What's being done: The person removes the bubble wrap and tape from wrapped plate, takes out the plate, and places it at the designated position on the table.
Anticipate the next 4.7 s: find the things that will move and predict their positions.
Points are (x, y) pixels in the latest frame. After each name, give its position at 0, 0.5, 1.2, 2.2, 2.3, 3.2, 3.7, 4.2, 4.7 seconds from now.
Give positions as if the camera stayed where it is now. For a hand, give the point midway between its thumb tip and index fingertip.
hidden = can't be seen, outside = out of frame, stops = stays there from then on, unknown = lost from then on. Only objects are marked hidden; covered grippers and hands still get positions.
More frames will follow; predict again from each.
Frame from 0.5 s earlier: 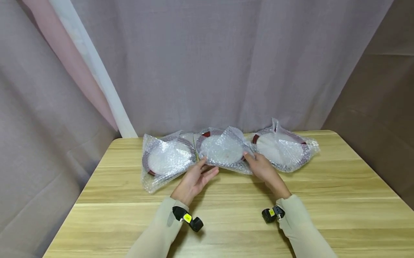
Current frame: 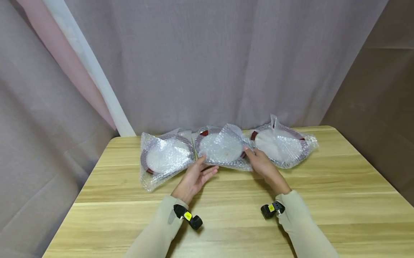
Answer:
bubble-wrapped white plate with red rim: (221, 147) (222, 148) (222, 152) (223, 163) (224, 166) (226, 173) (228, 178) (225, 186) (223, 192)
left hand: (212, 155) (214, 159) (215, 165) (210, 173) (209, 174) (209, 175) (209, 167) (207, 176) (204, 186)
right hand: (252, 153) (256, 152) (255, 153) (255, 157) (255, 157) (256, 164) (259, 169) (259, 179) (260, 187)

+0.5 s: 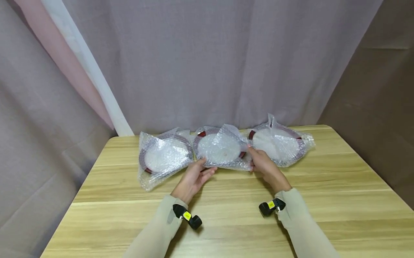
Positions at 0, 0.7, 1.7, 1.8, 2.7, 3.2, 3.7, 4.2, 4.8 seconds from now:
bubble-wrapped white plate with red rim: (220, 147) (220, 151) (221, 162) (222, 164) (224, 172) (226, 177) (223, 184) (221, 190) (221, 198)
left hand: (213, 158) (213, 164) (208, 172) (208, 173) (207, 174) (207, 166) (205, 175) (202, 185) (198, 194)
right hand: (253, 151) (252, 152) (252, 156) (253, 155) (254, 163) (257, 168) (256, 178) (258, 185) (258, 189)

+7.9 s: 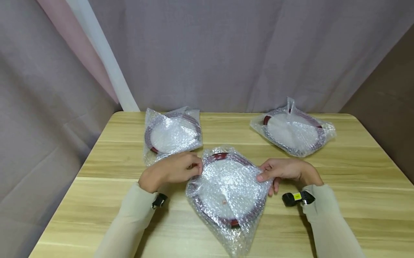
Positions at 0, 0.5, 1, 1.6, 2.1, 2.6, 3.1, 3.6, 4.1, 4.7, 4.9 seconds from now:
left hand: (206, 172) (204, 177) (204, 178) (204, 178) (202, 173) (202, 175) (200, 177) (200, 179) (204, 180) (200, 179) (200, 178)

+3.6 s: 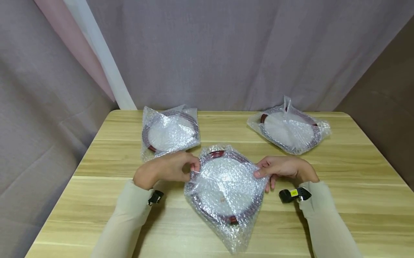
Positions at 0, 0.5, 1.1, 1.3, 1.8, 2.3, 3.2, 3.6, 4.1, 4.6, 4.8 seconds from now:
left hand: (197, 176) (202, 177) (198, 177) (198, 176) (200, 176) (200, 176) (200, 165) (199, 172) stops

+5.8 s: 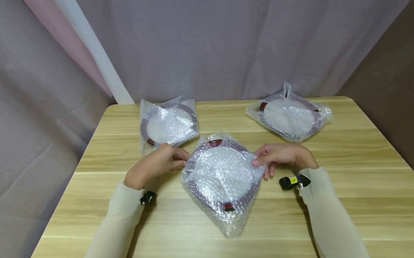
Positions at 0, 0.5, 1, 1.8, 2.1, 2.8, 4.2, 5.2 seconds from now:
left hand: (196, 163) (195, 163) (192, 164) (196, 157) (201, 163) (206, 164) (208, 159) (196, 159)
right hand: (259, 165) (259, 165) (260, 166) (261, 166) (261, 166) (261, 165) (236, 160) (238, 159)

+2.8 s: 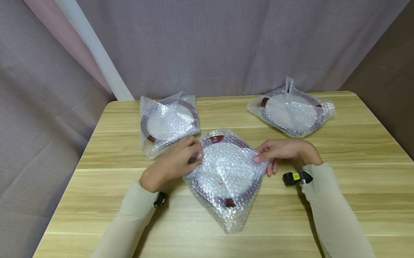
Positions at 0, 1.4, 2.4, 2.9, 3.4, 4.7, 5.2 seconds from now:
left hand: (207, 160) (210, 155) (197, 155) (192, 154) (192, 146) (206, 141) (201, 139)
right hand: (263, 162) (237, 156) (239, 156) (239, 156) (238, 157) (211, 151) (218, 147)

